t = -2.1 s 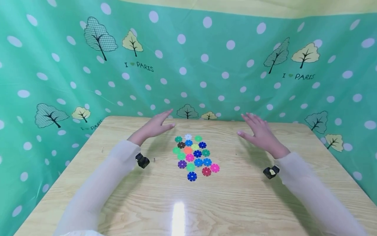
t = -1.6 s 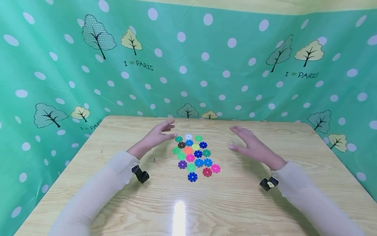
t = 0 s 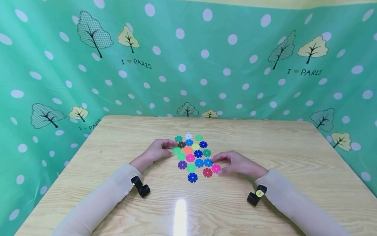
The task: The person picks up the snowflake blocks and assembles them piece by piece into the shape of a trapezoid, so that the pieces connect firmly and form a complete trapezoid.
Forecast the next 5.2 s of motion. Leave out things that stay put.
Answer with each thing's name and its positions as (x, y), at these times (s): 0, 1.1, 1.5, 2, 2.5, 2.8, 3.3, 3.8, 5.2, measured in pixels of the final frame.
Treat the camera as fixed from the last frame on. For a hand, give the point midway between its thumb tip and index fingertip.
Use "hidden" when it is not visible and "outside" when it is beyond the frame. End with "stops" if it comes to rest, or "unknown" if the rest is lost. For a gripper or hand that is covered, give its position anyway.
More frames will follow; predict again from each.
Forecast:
pink snowflake block: (216, 168) (216, 169) (216, 170) (217, 170) (218, 170) (218, 168) (217, 159) (213, 148) (213, 148)
light green snowflake block: (177, 151) (177, 151) (176, 153) (175, 152) (175, 150) (176, 149) (184, 144) (200, 145) (206, 149)
left hand: (173, 150) (173, 151) (174, 152) (174, 153) (174, 151) (174, 149) (181, 144) (197, 144) (204, 146)
right hand: (213, 168) (214, 170) (214, 171) (215, 172) (216, 172) (217, 169) (216, 160) (213, 148) (210, 149)

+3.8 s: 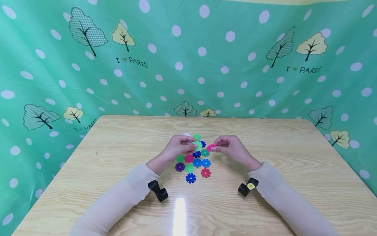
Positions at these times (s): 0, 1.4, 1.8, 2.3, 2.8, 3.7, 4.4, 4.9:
light green snowflake block: (198, 146) (204, 149) (203, 146) (205, 144) stops
dark green snowflake block: (176, 138) (176, 138) (176, 138) (176, 138) (176, 138) (175, 139) (173, 142) (187, 141)
left hand: (195, 145) (203, 146) (199, 141) (175, 139) (173, 137) (173, 140) (171, 142) (183, 139)

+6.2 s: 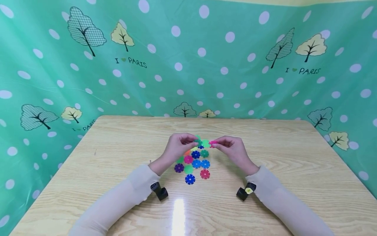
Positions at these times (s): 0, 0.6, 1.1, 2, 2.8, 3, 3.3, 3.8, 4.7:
pink snowflake block: (214, 142) (215, 143) (215, 144) hidden (219, 155) stops
light green snowflake block: (206, 144) (207, 143) (207, 145) (211, 148) (213, 151) stops
dark green snowflake block: (199, 142) (202, 142) (202, 143) (206, 147) (207, 147) stops
left hand: (196, 143) (199, 141) (199, 143) (201, 146) (182, 147) (178, 152) (176, 157) (176, 160) (178, 153)

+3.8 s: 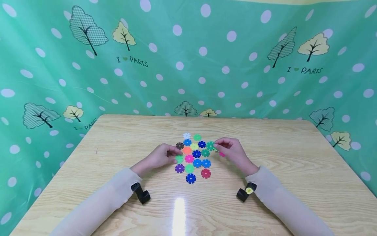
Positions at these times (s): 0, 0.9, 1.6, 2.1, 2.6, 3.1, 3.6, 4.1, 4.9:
pink snowflake block: (222, 154) (222, 155) (222, 156) (222, 156) (223, 160) (223, 162) (224, 161) stops
dark green snowflake block: (210, 146) (210, 148) (210, 149) (210, 149) (210, 152) stops
light green snowflake block: (180, 159) (181, 152) (201, 147) (203, 147) (205, 151) stops
left hand: (177, 159) (179, 152) (197, 148) (200, 148) (201, 149) (201, 152) (202, 150) (204, 150) (192, 144)
right hand: (212, 146) (211, 147) (210, 147) (210, 147) (209, 151) (209, 153) (210, 153) stops

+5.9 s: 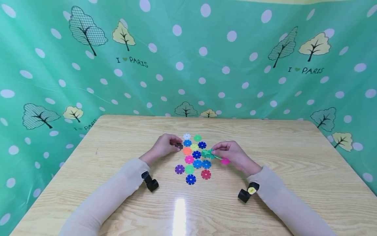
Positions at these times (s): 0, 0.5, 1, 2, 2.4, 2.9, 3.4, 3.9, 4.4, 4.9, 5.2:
brown snowflake block: (178, 146) (176, 144) (188, 144) (199, 146) stops
left hand: (179, 147) (177, 147) (186, 145) (197, 147) stops

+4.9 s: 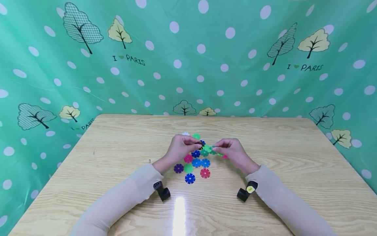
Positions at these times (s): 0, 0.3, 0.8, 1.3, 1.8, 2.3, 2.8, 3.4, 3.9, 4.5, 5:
pink snowflake block: (225, 157) (225, 158) (225, 158) (226, 157) (227, 158) (228, 163) (230, 166) (231, 168) (230, 168) stops
light green snowflake block: (219, 154) (220, 155) (219, 155) (220, 155) (222, 155) (222, 161) (223, 163) stops
dark green snowflake block: (213, 151) (213, 151) (213, 152) (214, 151) (215, 152) (215, 158) (216, 159) (219, 158) stops
light green snowflake block: (207, 149) (207, 149) (207, 150) (208, 150) (210, 151) (209, 154) (211, 155) (214, 152) stops
brown snowflake block: (200, 145) (200, 146) (200, 146) (201, 145) (202, 146) (203, 149) (206, 151) (209, 147) stops
purple snowflake block: (178, 168) (178, 168) (178, 168) (178, 168) (178, 168) (178, 168) (178, 168) (178, 168) (175, 171) (174, 170) (178, 157)
left hand: (199, 146) (199, 146) (199, 147) (201, 146) (199, 146) (198, 148) (201, 149) (178, 166) (174, 169) (174, 172) (178, 161)

